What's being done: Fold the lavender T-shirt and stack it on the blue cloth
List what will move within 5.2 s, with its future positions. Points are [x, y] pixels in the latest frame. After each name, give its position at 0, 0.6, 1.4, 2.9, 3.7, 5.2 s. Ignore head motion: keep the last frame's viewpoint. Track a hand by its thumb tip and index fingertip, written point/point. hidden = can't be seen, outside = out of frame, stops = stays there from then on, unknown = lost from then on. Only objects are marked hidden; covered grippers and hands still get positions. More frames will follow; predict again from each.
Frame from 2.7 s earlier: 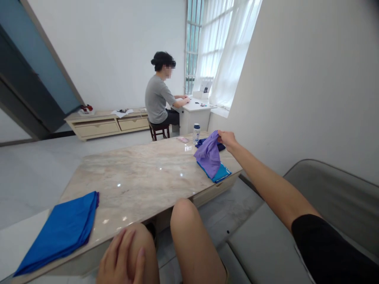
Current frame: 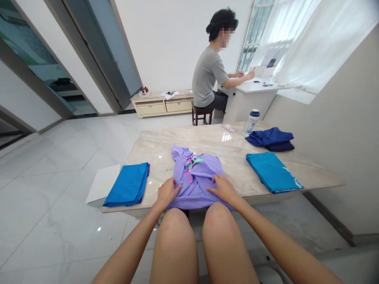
lavender T-shirt: [195, 178] [196, 183] [196, 186] [207, 168] [199, 164] [200, 175]
left hand: [179, 186]/[176, 185] [162, 202]/[160, 206] [176, 153]/[171, 155] [163, 166]/[153, 149] [103, 127]/[113, 130] [141, 152]/[135, 163]
right hand: [210, 186]/[212, 182] [238, 210]/[237, 212] [210, 166]/[214, 168] [279, 77]/[270, 78] [353, 62]/[310, 80] [250, 132]/[259, 141]

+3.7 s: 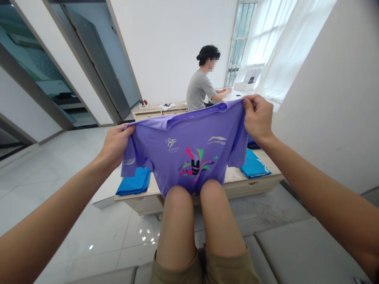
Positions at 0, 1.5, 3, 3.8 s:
lavender T-shirt: [189, 150] [192, 165] stops
left hand: [135, 126]/[139, 128] [149, 147]/[145, 155] [162, 195]/[162, 198] [173, 196]/[172, 199]
right hand: [245, 96]/[238, 101] [225, 132]/[233, 138] [227, 184]/[228, 187] [219, 189]/[223, 193]

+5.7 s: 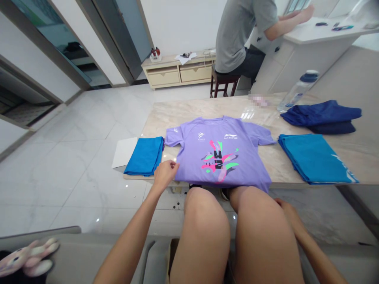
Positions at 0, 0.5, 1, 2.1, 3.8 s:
lavender T-shirt: [219, 152] [214, 154] [212, 156] [212, 156] [213, 160]
left hand: [178, 165]/[176, 168] [171, 154]/[170, 155] [175, 140]/[173, 141] [171, 132]/[168, 130] [192, 135]/[187, 130]

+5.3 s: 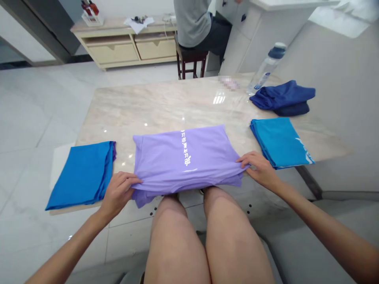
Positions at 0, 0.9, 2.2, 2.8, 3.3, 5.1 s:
lavender T-shirt: [185, 160] [185, 162] [181, 144] [190, 160] [185, 154] [195, 158]
left hand: [134, 181]/[141, 183] [148, 143]/[139, 146] [154, 164]/[155, 166] [160, 167]/[165, 169] [184, 143]/[183, 143] [252, 171]/[246, 179]

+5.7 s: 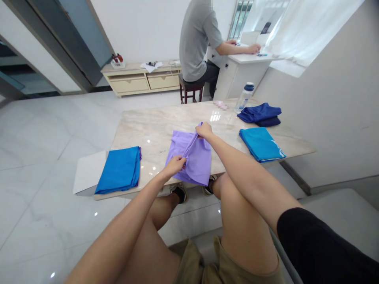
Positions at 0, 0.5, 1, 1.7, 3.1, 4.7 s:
lavender T-shirt: [191, 158] [187, 158] [184, 157] stops
left hand: [186, 159]/[186, 163] [172, 161]/[172, 166] unknown
right hand: [197, 129]/[197, 132] [183, 131]/[184, 131] [174, 127]/[172, 134] [199, 139]/[199, 138] [198, 141]/[200, 139] [189, 145]/[193, 145]

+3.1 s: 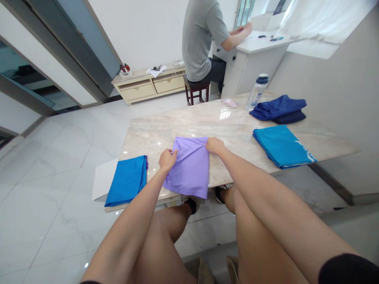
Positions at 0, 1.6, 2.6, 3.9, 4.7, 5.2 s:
lavender T-shirt: [190, 166] [189, 167] [186, 139] [193, 169] stops
left hand: [176, 151]/[172, 152] [180, 150]/[177, 152] [160, 136]/[155, 139] [175, 170]/[169, 179] [181, 180]/[171, 188] [179, 176]/[173, 186]
right hand: [205, 146]/[208, 143] [196, 153]/[199, 153] [203, 122]/[204, 127] [214, 153]/[218, 158] [207, 167]/[214, 169] [215, 158]/[219, 157]

